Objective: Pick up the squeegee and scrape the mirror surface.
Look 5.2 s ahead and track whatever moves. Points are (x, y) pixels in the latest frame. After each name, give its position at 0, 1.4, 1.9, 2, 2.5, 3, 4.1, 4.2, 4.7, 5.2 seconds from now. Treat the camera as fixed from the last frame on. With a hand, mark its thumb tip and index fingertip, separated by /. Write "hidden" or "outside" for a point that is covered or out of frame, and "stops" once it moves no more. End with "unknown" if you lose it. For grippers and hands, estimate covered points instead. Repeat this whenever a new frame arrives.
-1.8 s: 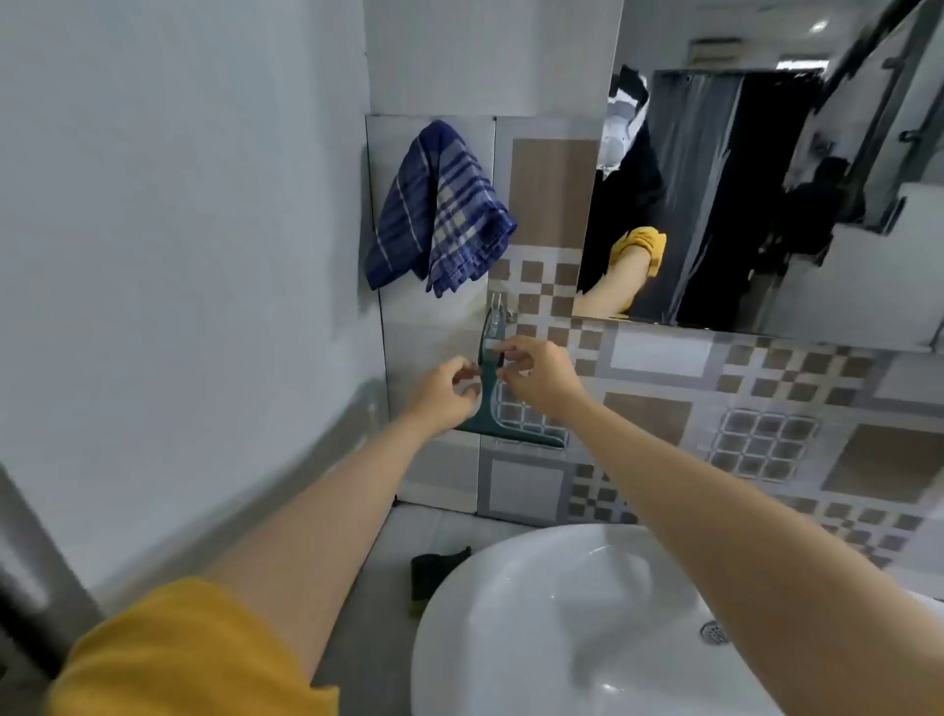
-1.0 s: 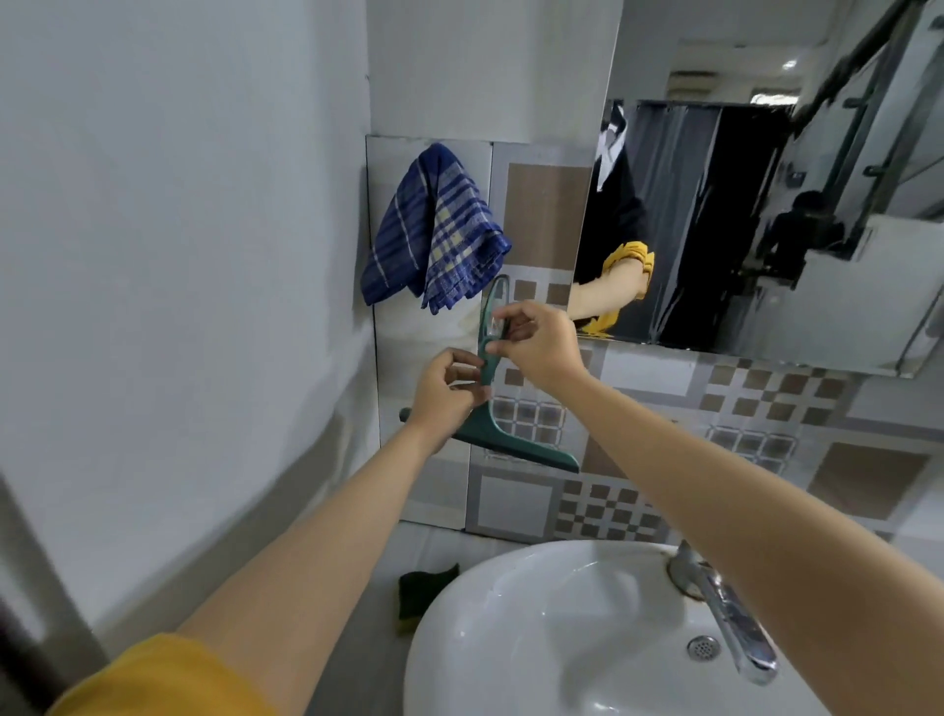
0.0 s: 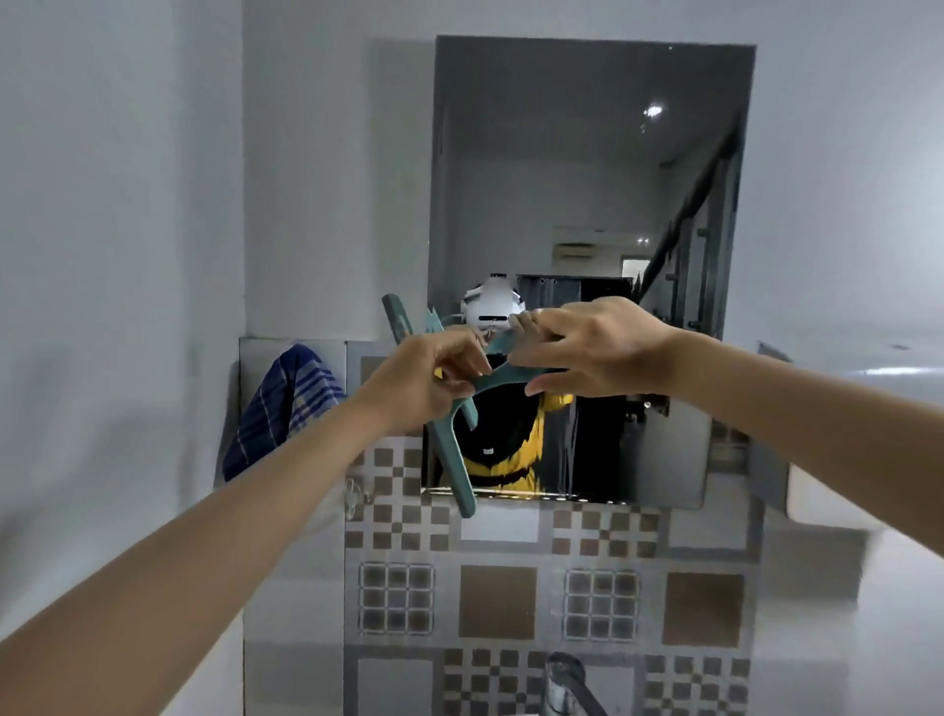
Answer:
teal squeegee: (484, 379) (484, 96) (626, 100) (660, 102) (735, 116) (707, 160) (495, 226) (499, 229) (565, 242) (671, 265)
left hand: (474, 391)/(488, 371) (438, 315)/(432, 236) (435, 316)/(433, 236) (434, 316)/(432, 236) (429, 321)/(432, 236) (428, 315)/(430, 237) (438, 366)/(427, 286) (438, 365)/(426, 290) (442, 379)/(425, 309) (437, 379)/(426, 307)
right hand: (529, 385)/(512, 355) (516, 91)/(512, 73) (664, 106)/(657, 85) (695, 108)/(689, 89) (769, 126)/(774, 122) (710, 184)/(712, 182) (484, 265)/(492, 259) (498, 272)/(507, 261) (598, 277)/(596, 252) (704, 301)/(702, 279)

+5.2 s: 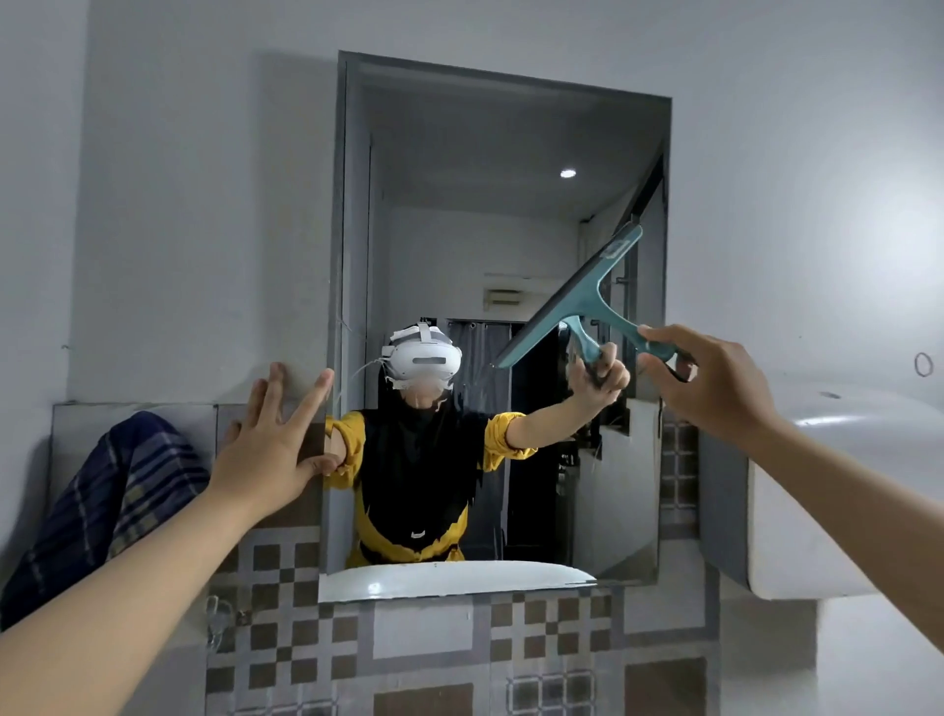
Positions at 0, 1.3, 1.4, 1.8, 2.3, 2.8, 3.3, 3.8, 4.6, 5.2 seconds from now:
teal squeegee: (608, 316) (420, 345) (391, 344) (398, 366) (449, 369) (548, 383) (630, 425) (607, 432) (393, 453) (427, 463)
left hand: (339, 456)/(323, 366) (335, 507)/(320, 413) (334, 514)/(316, 415) (336, 528)/(323, 425) (337, 545)/(318, 440) (335, 549)/(317, 439) (334, 554)/(319, 440) (337, 550)/(317, 438) (308, 614)/(317, 501) (324, 598)/(322, 518)
right hand: (645, 356)/(641, 332) (391, 369)/(407, 374) (366, 380)/(382, 380) (390, 431)/(409, 408) (480, 417)/(483, 387) (591, 438)/(587, 407) (651, 484)/(657, 461) (612, 486)/(623, 476) (347, 487)/(375, 482) (448, 536)/(460, 500)

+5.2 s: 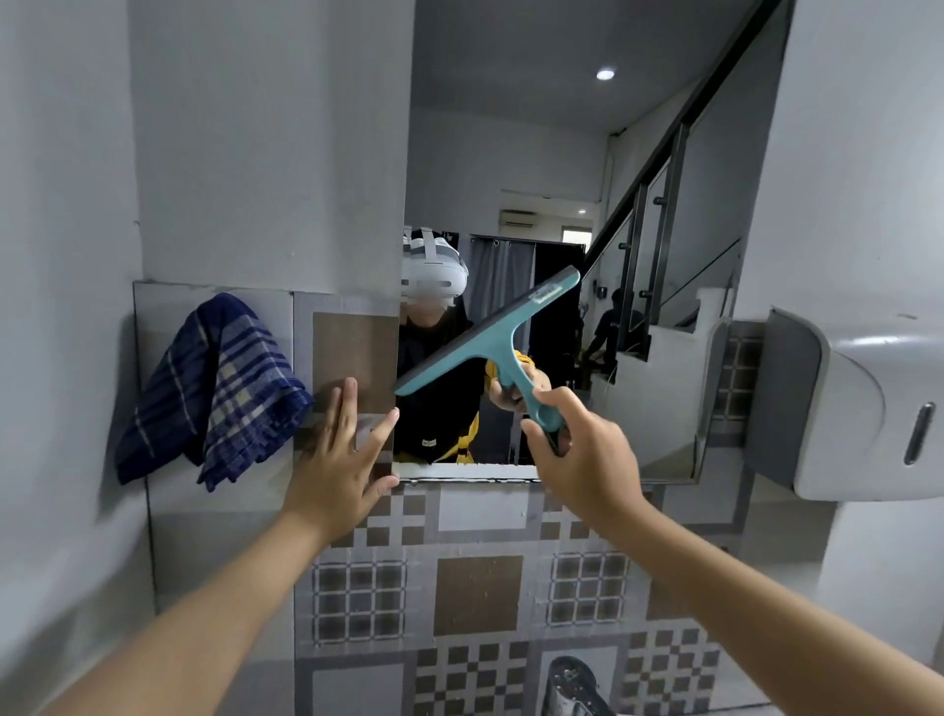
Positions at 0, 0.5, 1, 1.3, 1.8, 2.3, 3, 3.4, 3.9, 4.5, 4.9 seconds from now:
teal squeegee: (506, 359) (564, 370) (664, 403) (662, 420) (668, 462) (641, 484) (476, 474) (458, 492) (472, 517) (469, 596) (427, 584)
left hand: (398, 478)/(395, 408) (402, 476)/(392, 410) (403, 476)/(393, 411) (401, 474)/(391, 411) (393, 480)/(389, 413) (393, 479)/(388, 412) (349, 491)/(368, 402) (339, 493)/(360, 404) (336, 489)/(361, 402) (444, 528)/(456, 480) (440, 594)/(452, 578)
right hand: (526, 426)/(536, 395) (598, 422)/(597, 388) (694, 455)/(699, 425) (685, 481)/(694, 460) (671, 519)/(684, 515) (628, 504)/(633, 508) (443, 495)/(457, 501) (423, 544)/(436, 544) (453, 589)/(464, 578) (495, 660)/(496, 615) (492, 624)/(484, 562)

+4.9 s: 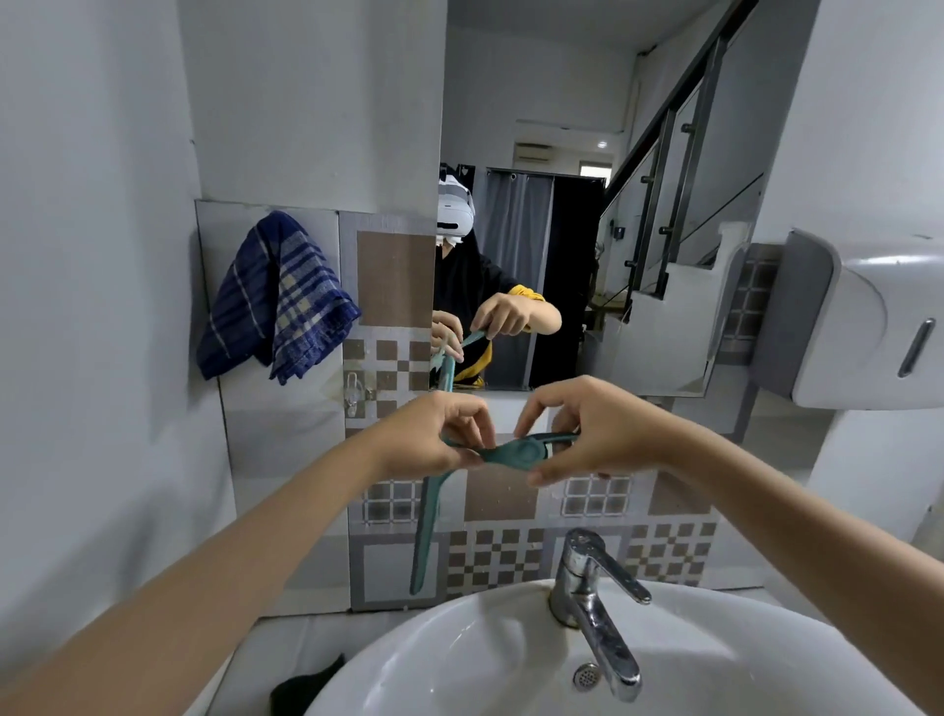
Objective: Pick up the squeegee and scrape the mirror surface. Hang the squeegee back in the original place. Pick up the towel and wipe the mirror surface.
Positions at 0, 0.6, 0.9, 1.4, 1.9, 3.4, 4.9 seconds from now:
teal squeegee: (472, 453) (385, 441) (359, 458) (344, 497) (355, 474) stops
blue plaid towel: (276, 298) (276, 298) (276, 298) (276, 298) (283, 299) (447, 288) (685, 134)
left hand: (482, 463)/(492, 450) (391, 452)/(396, 418) (367, 462)/(365, 426) (346, 502)/(345, 471) (295, 390)/(287, 376) (405, 237)/(446, 239) (718, 50)/(727, 42)
right hand: (527, 478)/(520, 435) (426, 363)/(425, 324) (373, 374)/(375, 342) (351, 423)/(350, 391) (353, 304)/(351, 297) (444, 214)/(423, 173) (811, 81)/(846, 18)

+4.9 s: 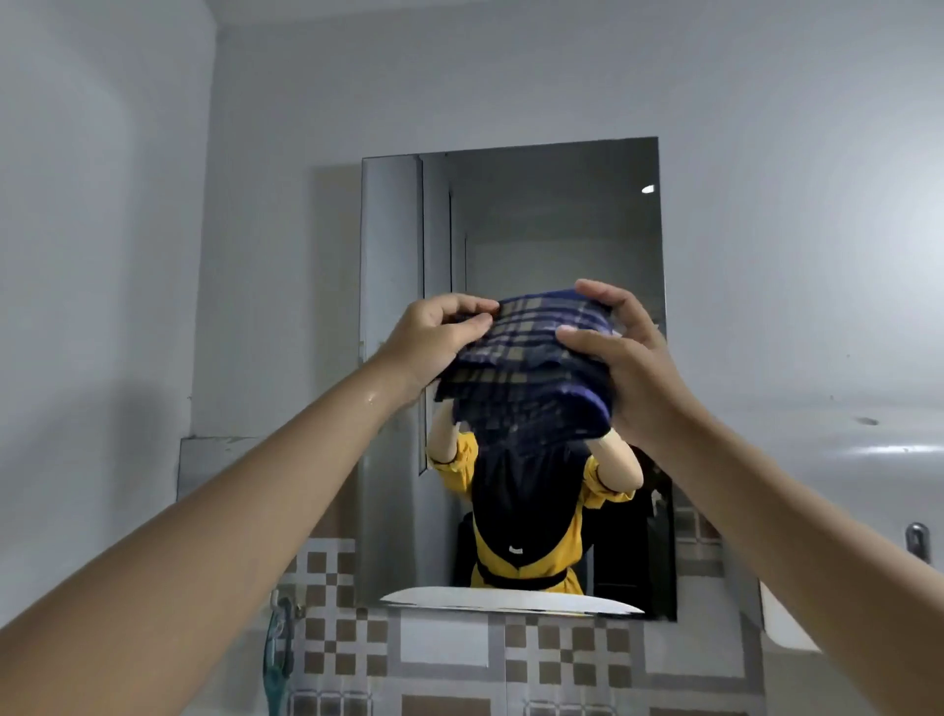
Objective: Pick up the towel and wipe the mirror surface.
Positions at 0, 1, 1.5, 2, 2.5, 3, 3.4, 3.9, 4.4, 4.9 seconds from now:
blue plaid towel: (528, 362) (538, 184) (391, 214) (503, 253) (577, 260) (574, 268) (449, 269) (431, 324) (626, 268) (589, 344)
left hand: (493, 317)/(503, 309) (389, 388)/(361, 277) (385, 386)/(362, 291) (390, 437)/(359, 336) (388, 437)/(356, 335) (388, 436)/(356, 337) (372, 445)/(349, 365) (361, 474)/(356, 394) stops
right hand: (551, 337)/(569, 291) (480, 200)/(495, 143) (346, 244)/(328, 192) (455, 285)/(448, 237) (522, 288)/(540, 222) (510, 253)/(561, 219) (381, 275)/(406, 226) (398, 378)/(372, 331) (571, 292)/(584, 238) (519, 353)/(549, 307)

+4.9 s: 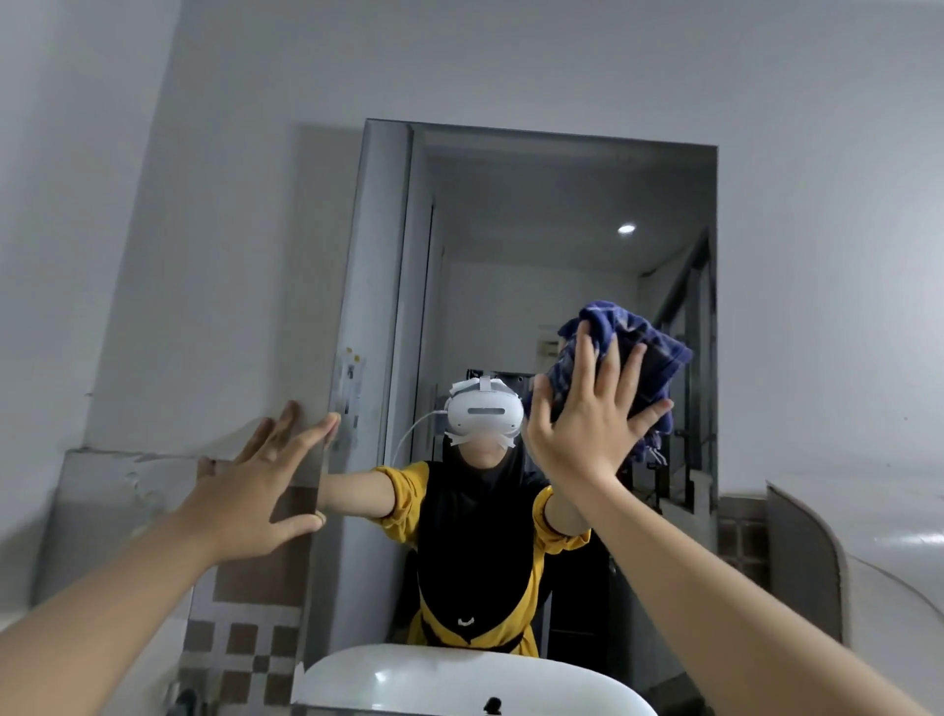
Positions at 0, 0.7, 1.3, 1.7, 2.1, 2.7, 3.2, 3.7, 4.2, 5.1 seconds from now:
blue plaid towel: (619, 376) (371, 335) (568, 409) (668, 452) (563, 503) (369, 481) (553, 512) (677, 561) (481, 571) (562, 584)
left hand: (329, 517)/(331, 413) (317, 579)/(315, 464) (319, 582)/(317, 469) (313, 588)/(315, 476) (310, 614)/(313, 506) (312, 663)/(304, 532) (308, 671)/(309, 535) (306, 672)/(309, 535) (311, 669)/(295, 545) (298, 692)/(291, 570)
right hand: (542, 379)/(585, 326) (318, 376)/(312, 309) (510, 435)/(530, 370) (608, 453)/(665, 404) (494, 493)/(554, 453) (327, 548)/(312, 487) (509, 564)/(511, 499) (605, 562)/(664, 515) (405, 569)/(459, 524) (512, 644)/(518, 579)

